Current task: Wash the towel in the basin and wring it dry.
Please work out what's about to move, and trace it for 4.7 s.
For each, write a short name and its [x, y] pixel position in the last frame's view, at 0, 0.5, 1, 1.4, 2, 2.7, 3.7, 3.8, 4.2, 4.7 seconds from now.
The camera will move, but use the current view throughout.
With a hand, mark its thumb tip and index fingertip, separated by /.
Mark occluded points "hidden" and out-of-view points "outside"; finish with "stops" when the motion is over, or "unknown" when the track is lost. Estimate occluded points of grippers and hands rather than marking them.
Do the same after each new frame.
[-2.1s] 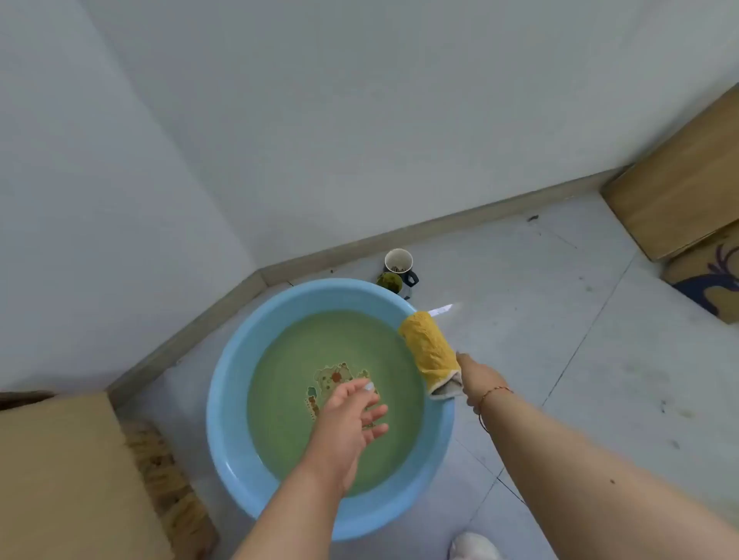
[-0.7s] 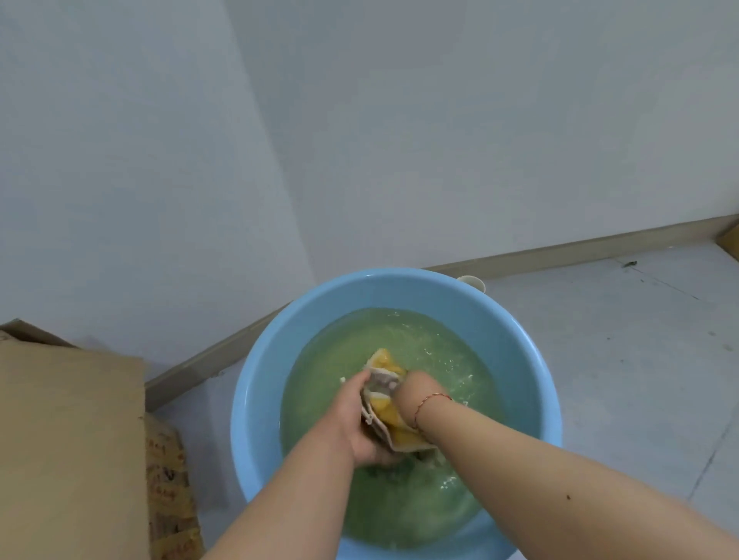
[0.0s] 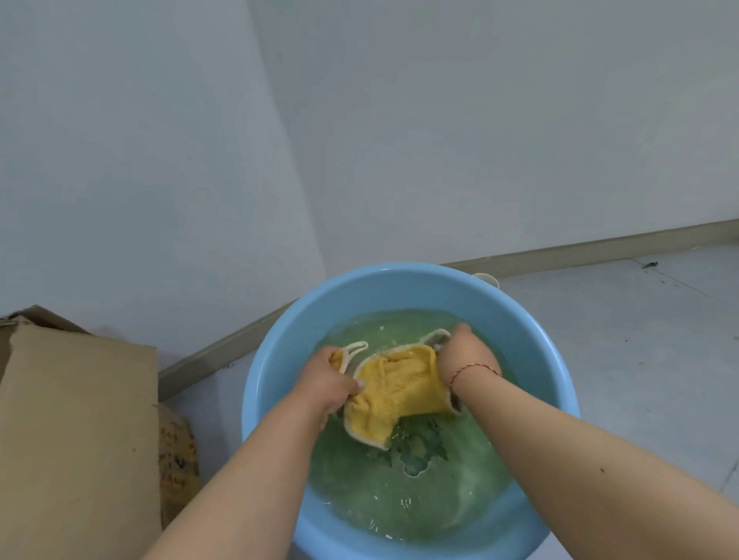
yellow and gray towel: [395, 390] [364, 382] [387, 371] [396, 391] [398, 350] [384, 362] [399, 350] [388, 355] [385, 379] [388, 380]
left hand: [365, 382]/[347, 358] [361, 344]/[396, 370] [368, 325]/[388, 344] [368, 371]/[369, 332] [371, 307]/[397, 303] [383, 321]/[380, 318] [359, 313]/[375, 330] [350, 323]/[370, 337] [376, 346]/[396, 345] [380, 294]/[358, 328]
right hand: [445, 344]/[456, 337] [355, 348]/[356, 352] [395, 327]/[406, 359] [419, 413]/[415, 399] [402, 312]/[390, 331] [378, 413]/[400, 409] [397, 298]/[410, 310] [379, 305]/[405, 306] [361, 307]/[390, 341] [371, 364]/[348, 385]

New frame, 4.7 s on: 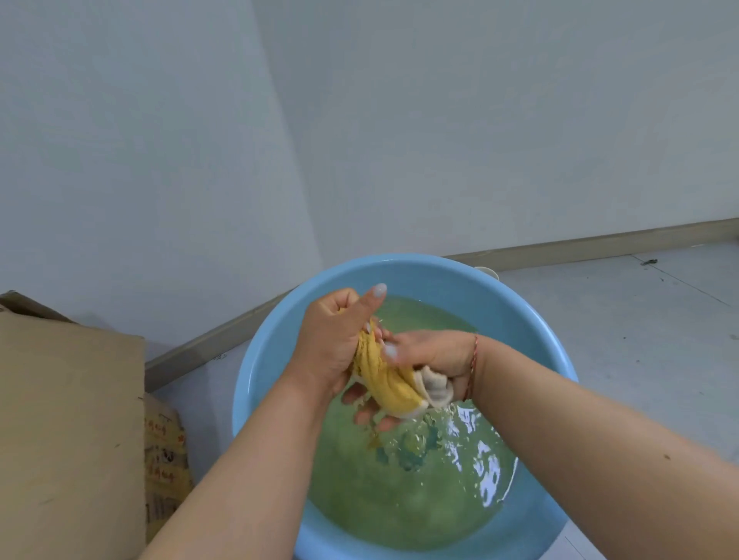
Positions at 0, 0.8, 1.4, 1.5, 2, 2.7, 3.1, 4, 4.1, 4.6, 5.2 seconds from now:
yellow and gray towel: [390, 378] [369, 341] [391, 361] [390, 360] [385, 331] [462, 111] hidden hidden hidden hidden hidden
left hand: [383, 286]/[359, 321] [405, 289]/[374, 291] [383, 333]/[378, 329] [381, 329]/[380, 327] [385, 289]/[385, 309] [453, 115]/[423, 104] unknown
right hand: [374, 362]/[347, 382] [356, 366]/[347, 380] [389, 372]/[389, 360] [394, 369]/[394, 355] [397, 352]/[402, 316] [469, 37]/[470, 97] unknown

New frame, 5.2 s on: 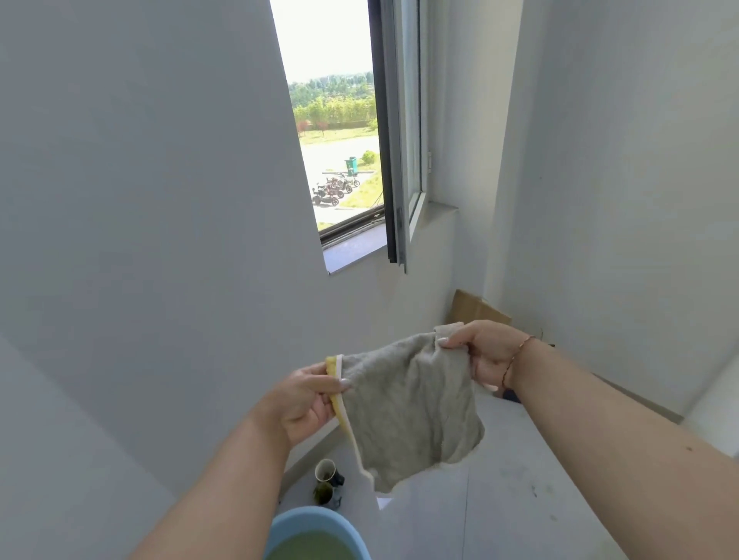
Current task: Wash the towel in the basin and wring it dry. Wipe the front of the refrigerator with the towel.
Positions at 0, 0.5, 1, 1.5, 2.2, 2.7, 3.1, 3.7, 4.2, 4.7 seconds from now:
yellow and gray towel: [406, 406] [428, 362] [456, 357] [529, 366] outside outside hidden hidden hidden hidden
left hand: [351, 391]/[358, 370] [328, 346]/[345, 336] [354, 344]/[359, 341] [454, 326]/[442, 308] outside outside outside outside unknown
right hand: [438, 347]/[425, 343] [522, 315]/[495, 310] [579, 346]/[561, 333] [659, 373]/[694, 360] outside outside unknown

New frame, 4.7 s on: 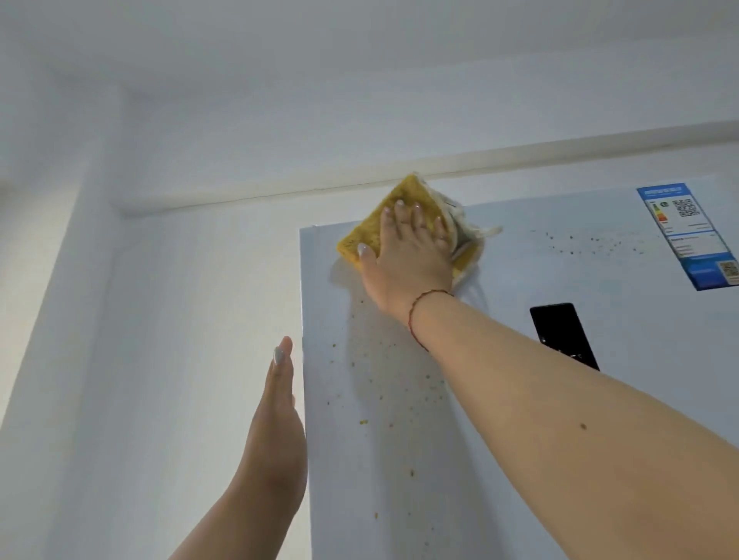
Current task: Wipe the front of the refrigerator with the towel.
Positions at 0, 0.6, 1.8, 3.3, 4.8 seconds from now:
yellow and gray towel: [410, 231] [372, 260] [416, 262] [393, 443] [673, 212]
left hand: [284, 353]/[297, 330] [298, 359]/[291, 327] [291, 349]/[304, 329] [286, 361]/[305, 345] [591, 322]/[529, 276]
right hand: [366, 239]/[393, 200] [339, 299]/[332, 248] [368, 281]/[379, 237] [381, 523]/[348, 456] [639, 217]/[658, 180]

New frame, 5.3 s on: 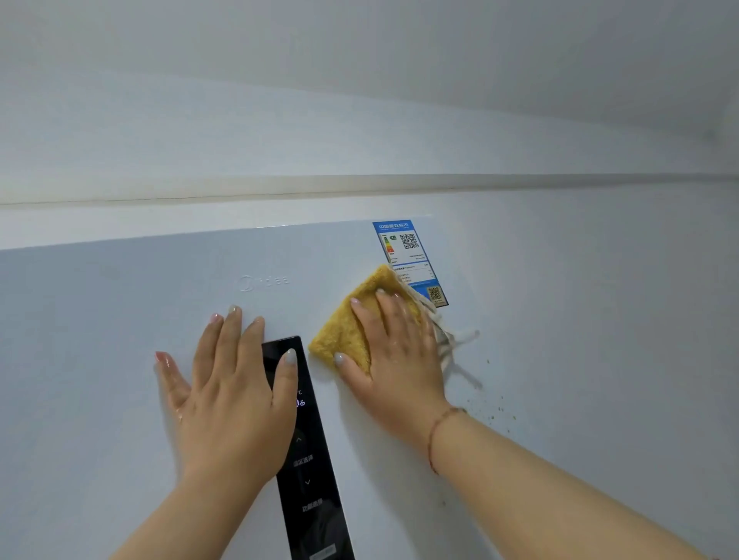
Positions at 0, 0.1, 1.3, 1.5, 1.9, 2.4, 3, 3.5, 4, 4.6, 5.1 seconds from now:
yellow and gray towel: [375, 323] [360, 285] [484, 394] [434, 439] [385, 541] [527, 505] outside outside outside outside outside
left hand: [288, 352]/[256, 310] [285, 350]/[255, 307] [332, 410]/[319, 367] [306, 413]/[296, 375] [298, 421]/[293, 386] [289, 421]/[289, 387] [61, 494]/[107, 445] outside/[41, 493] [198, 518]/[226, 478] [229, 506]/[250, 464] outside/[119, 527]
right hand: [337, 353]/[352, 298] [322, 308]/[336, 257] [447, 395]/[477, 349] [393, 452]/[425, 385] outside/[341, 536] [486, 502]/[522, 454] outside outside outside outside/[554, 536] outside

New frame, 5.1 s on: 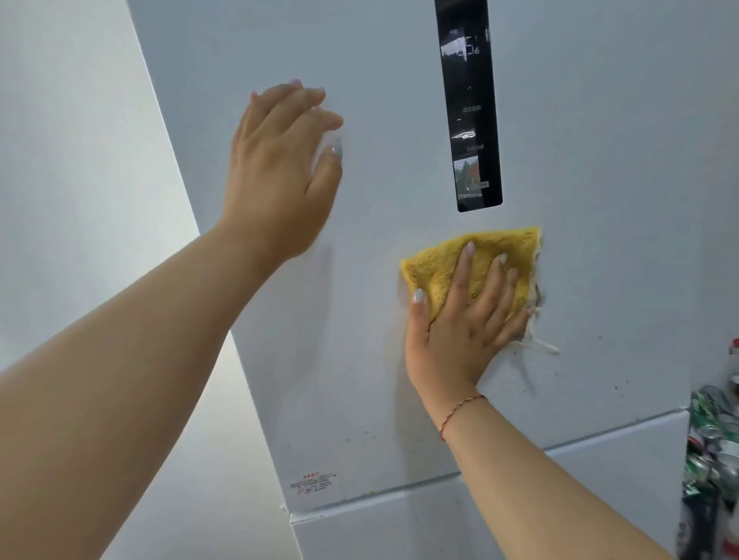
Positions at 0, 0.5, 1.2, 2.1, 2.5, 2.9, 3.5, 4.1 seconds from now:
yellow and gray towel: [473, 279] [273, 381] [590, 296] [399, 392] [312, 451] [438, 421] [663, 372] [477, 441]
left hand: [324, 144]/[330, 125] [289, 160]/[292, 135] [427, 160]/[424, 134] [320, 209]/[328, 181] [363, 277]/[367, 242] [394, 281]/[391, 241] [435, 284]/[439, 247] [388, 304]/[397, 275]
right hand: [424, 287]/[470, 248] [260, 416]/[238, 388] [559, 324]/[566, 277] [359, 411]/[385, 366] [315, 466]/[280, 454] [431, 437]/[407, 416] [639, 358]/[681, 334] [443, 433]/[496, 417]

